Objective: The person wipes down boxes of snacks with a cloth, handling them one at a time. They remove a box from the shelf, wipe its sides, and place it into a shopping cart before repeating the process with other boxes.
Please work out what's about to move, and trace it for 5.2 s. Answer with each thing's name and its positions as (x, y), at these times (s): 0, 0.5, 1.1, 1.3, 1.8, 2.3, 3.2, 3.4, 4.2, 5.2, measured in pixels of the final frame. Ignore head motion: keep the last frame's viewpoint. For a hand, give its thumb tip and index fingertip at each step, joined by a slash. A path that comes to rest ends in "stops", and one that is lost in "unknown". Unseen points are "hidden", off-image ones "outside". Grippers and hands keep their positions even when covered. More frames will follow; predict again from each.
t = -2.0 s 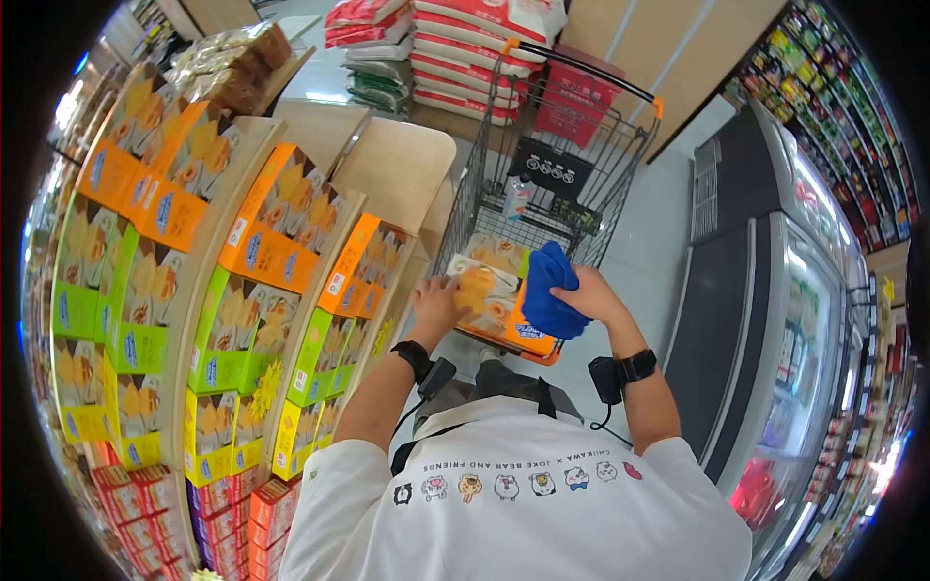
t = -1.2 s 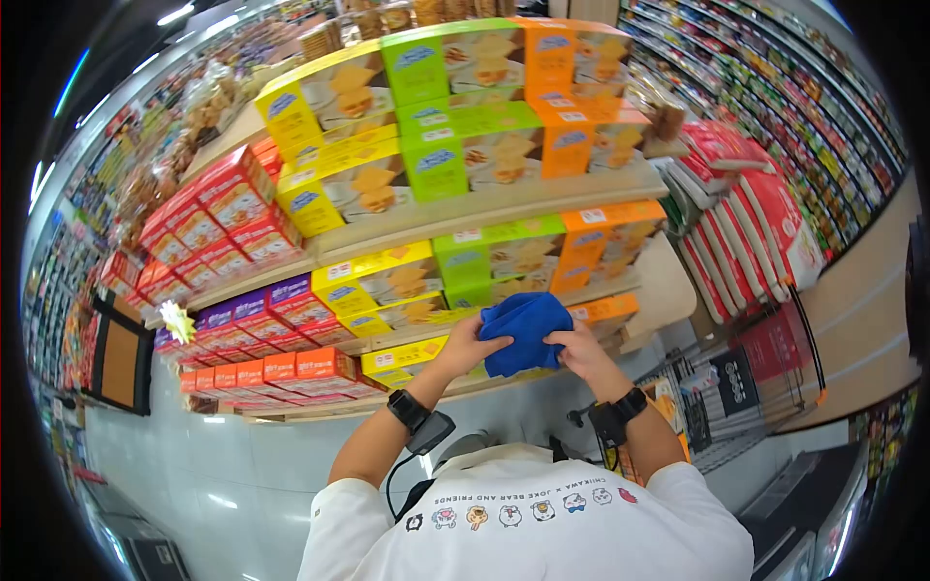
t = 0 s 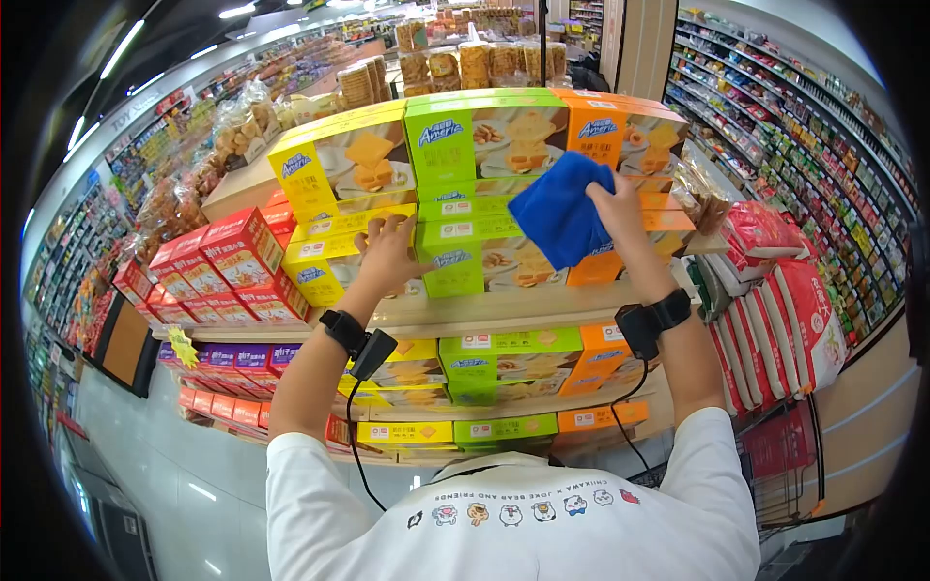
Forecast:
blue cleaning cloth: (562, 209) (522, 217) (469, 220) (540, 216) (478, 218) (532, 216) (469, 219) (471, 218) (507, 214) (514, 218)
right hand: (589, 184)/(587, 180) (504, 248)/(505, 219) (460, 260)/(454, 226) (524, 247)/(525, 217) (458, 256)/(453, 226) (511, 248)/(512, 218) (444, 258)/(442, 227) (448, 260)/(444, 228) (477, 247)/(481, 219) (488, 250)/(488, 224)

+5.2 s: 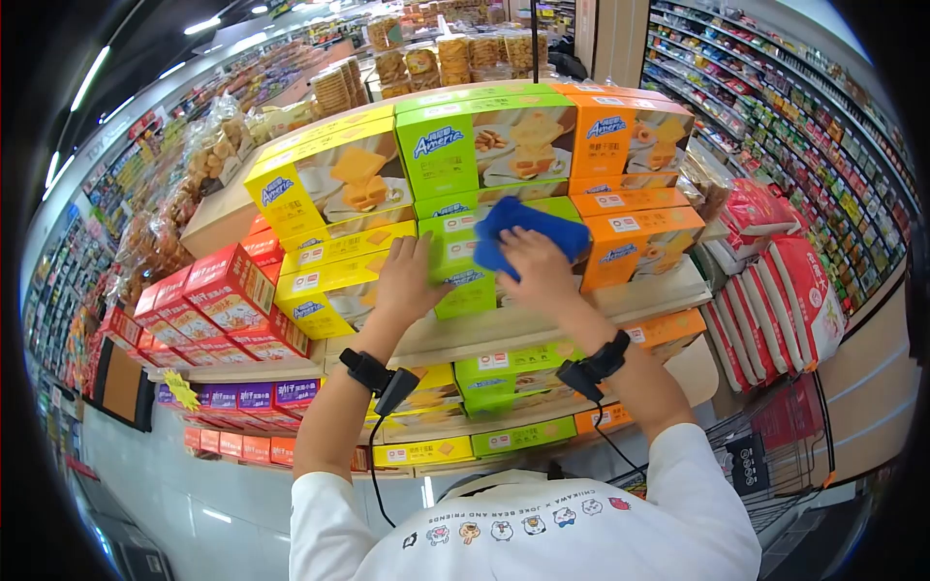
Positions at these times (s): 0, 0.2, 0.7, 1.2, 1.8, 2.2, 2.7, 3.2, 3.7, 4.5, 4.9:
blue cleaning cloth: (529, 234) (470, 244) (539, 232) (573, 226) (557, 239) (534, 263) (551, 297) (570, 286) (549, 280) (516, 281) (511, 278)
green Ameria snack box: (506, 272) (506, 272) (506, 272) (505, 269) (509, 282) (494, 302) (492, 357) (482, 341) (479, 350) stops
left hand: (449, 285)/(430, 232) (438, 281)/(423, 223) (449, 289)/(430, 241) (448, 290)/(433, 244) (467, 304)/(450, 255) (468, 328)/(458, 269) (446, 396)/(462, 363) (449, 371)/(423, 324) (423, 333)/(413, 313) (383, 349)/(387, 345) (417, 388)/(431, 392)
right hand: (504, 271)/(501, 242) (440, 295)/(434, 263) (517, 265)/(516, 235) (548, 255)/(550, 228) (540, 259)/(544, 233) (522, 294)/(524, 248) (549, 303)/(548, 293) (579, 298)/(578, 275) (544, 295)/(543, 277) (485, 294)/(491, 275) (482, 286)/(487, 274)

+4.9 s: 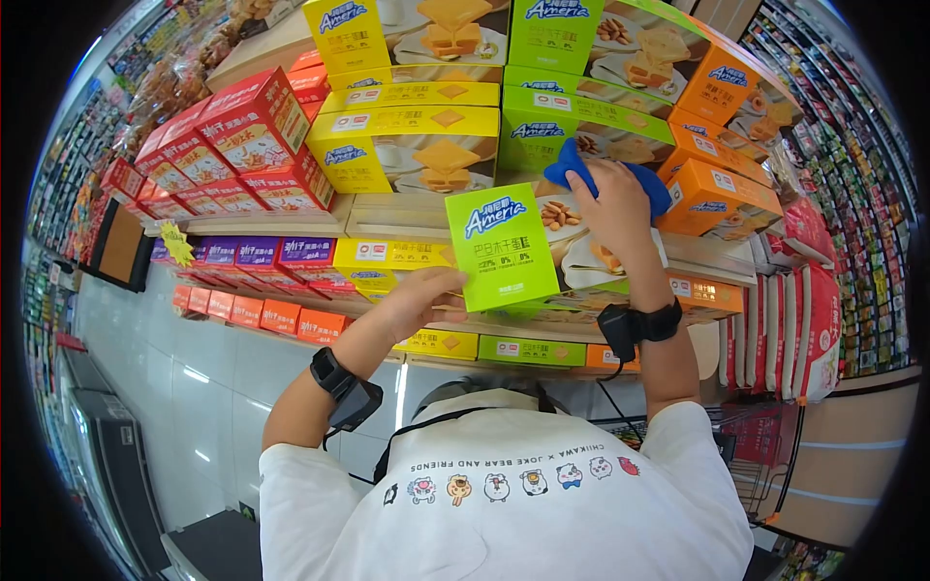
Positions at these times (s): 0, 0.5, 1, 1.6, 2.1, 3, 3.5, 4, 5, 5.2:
blue cleaning cloth: (604, 179) (532, 200) (569, 208) (565, 235) (525, 252) (580, 256) (553, 263) (699, 337) (613, 319) (632, 320)
green Ameria snack box: (549, 243) (547, 244) (553, 249) (554, 251) (560, 242) (563, 246) (570, 240) (558, 347) (500, 339) (495, 356)
left hand: (461, 271)/(472, 280) (462, 271)/(471, 279) (470, 269)/(483, 274) (472, 250)/(488, 255) (464, 244)/(487, 247) (468, 246)/(488, 256) (473, 250)/(502, 260) (454, 368)/(460, 226) (453, 376)/(442, 293) (454, 390)/(437, 306)
right hand: (571, 176)/(577, 165) (482, 226)/(489, 190) (522, 249)/(527, 207) (533, 282)/(522, 244) (494, 311)/(488, 257) (528, 288)/(546, 247) (533, 296)/(523, 265) (585, 438)/(675, 330) (609, 391)/(622, 314) (655, 385)/(651, 322)

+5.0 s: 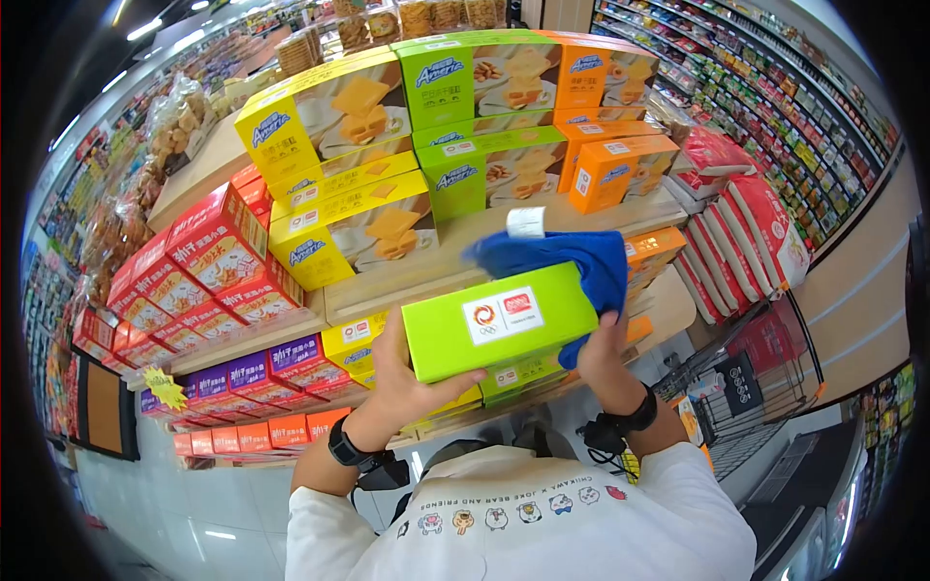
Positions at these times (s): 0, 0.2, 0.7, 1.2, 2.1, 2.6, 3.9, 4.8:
blue cleaning cloth: (574, 269) (589, 266) (497, 309) (495, 310) (511, 415) (515, 445) (708, 510) (775, 484)
green Ameria snack box: (500, 321) (502, 337) (473, 334) (471, 334) (486, 363) (521, 359) (686, 503) (730, 507)
left hand: (477, 369)/(442, 303) (483, 380)/(443, 310) (475, 361)/(437, 307) (477, 361)/(436, 311) (461, 411)/(421, 344) (461, 411)/(457, 340) (687, 532)/(669, 488) (691, 545)/(700, 523)
right hand: (599, 316)/(580, 266) (631, 297)/(604, 263) (488, 367)/(473, 312) (475, 376)/(468, 304) (549, 350)/(531, 340) (563, 388)/(529, 383) (691, 521)/(697, 488) (773, 503)/(761, 481)

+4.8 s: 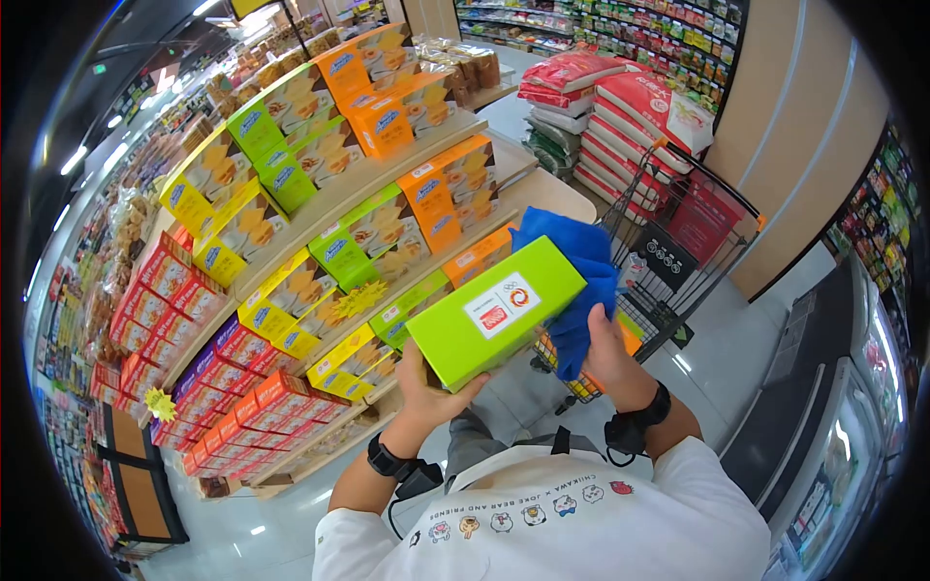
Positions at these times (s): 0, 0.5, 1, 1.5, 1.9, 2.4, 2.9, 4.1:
blue cleaning cloth: (578, 276) (541, 341) (535, 363) (603, 291) (546, 361) (554, 388) (529, 428) (523, 400)
green Ameria snack box: (496, 312) (457, 273) (508, 301) (513, 305) (489, 293) (510, 313) (556, 357) (472, 337)
left hand: (483, 376)/(444, 331) (446, 325)/(404, 282) (496, 348)/(458, 305) (501, 359)/(465, 312) (479, 353)/(431, 297) (483, 369)/(444, 301) (501, 407)/(483, 333) (446, 411)/(440, 341)
right hand: (585, 299)/(558, 281) (538, 322)/(526, 321) (542, 317)/(522, 314) (621, 287)/(581, 275) (550, 316)/(531, 316) (550, 321)/(520, 331) (553, 314)/(520, 320) (535, 316)/(501, 316)

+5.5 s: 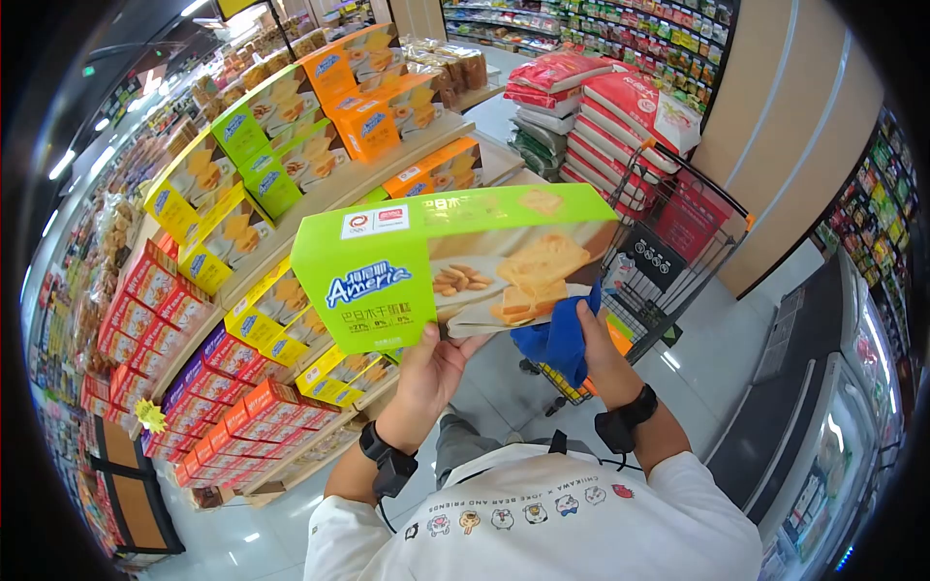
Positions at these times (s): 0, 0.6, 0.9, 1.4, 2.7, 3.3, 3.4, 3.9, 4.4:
blue cleaning cloth: (561, 336) (568, 343) (619, 314) (620, 324) (656, 275) (551, 276) (551, 273) (625, 323) (666, 346)
green Ameria snack box: (453, 269) (499, 285) (559, 264) (569, 277) (572, 279) (561, 279) (555, 275) (565, 270) (626, 287)
left hand: (425, 326)/(446, 290) (510, 356)/(495, 323) (501, 371)/(457, 308) (535, 357)/(529, 335) (534, 289)/(542, 277) (525, 272)/(536, 267) (522, 271)/(529, 262) (529, 242)/(538, 231) (599, 253)/(596, 240)
right hand: (570, 297)/(547, 296) (601, 283)/(534, 274) (645, 260)/(604, 243) (641, 278)/(610, 270) (672, 260)/(659, 265) (517, 302)/(531, 265) (523, 302)/(539, 261) (621, 303)/(629, 307) (664, 321)/(669, 326)

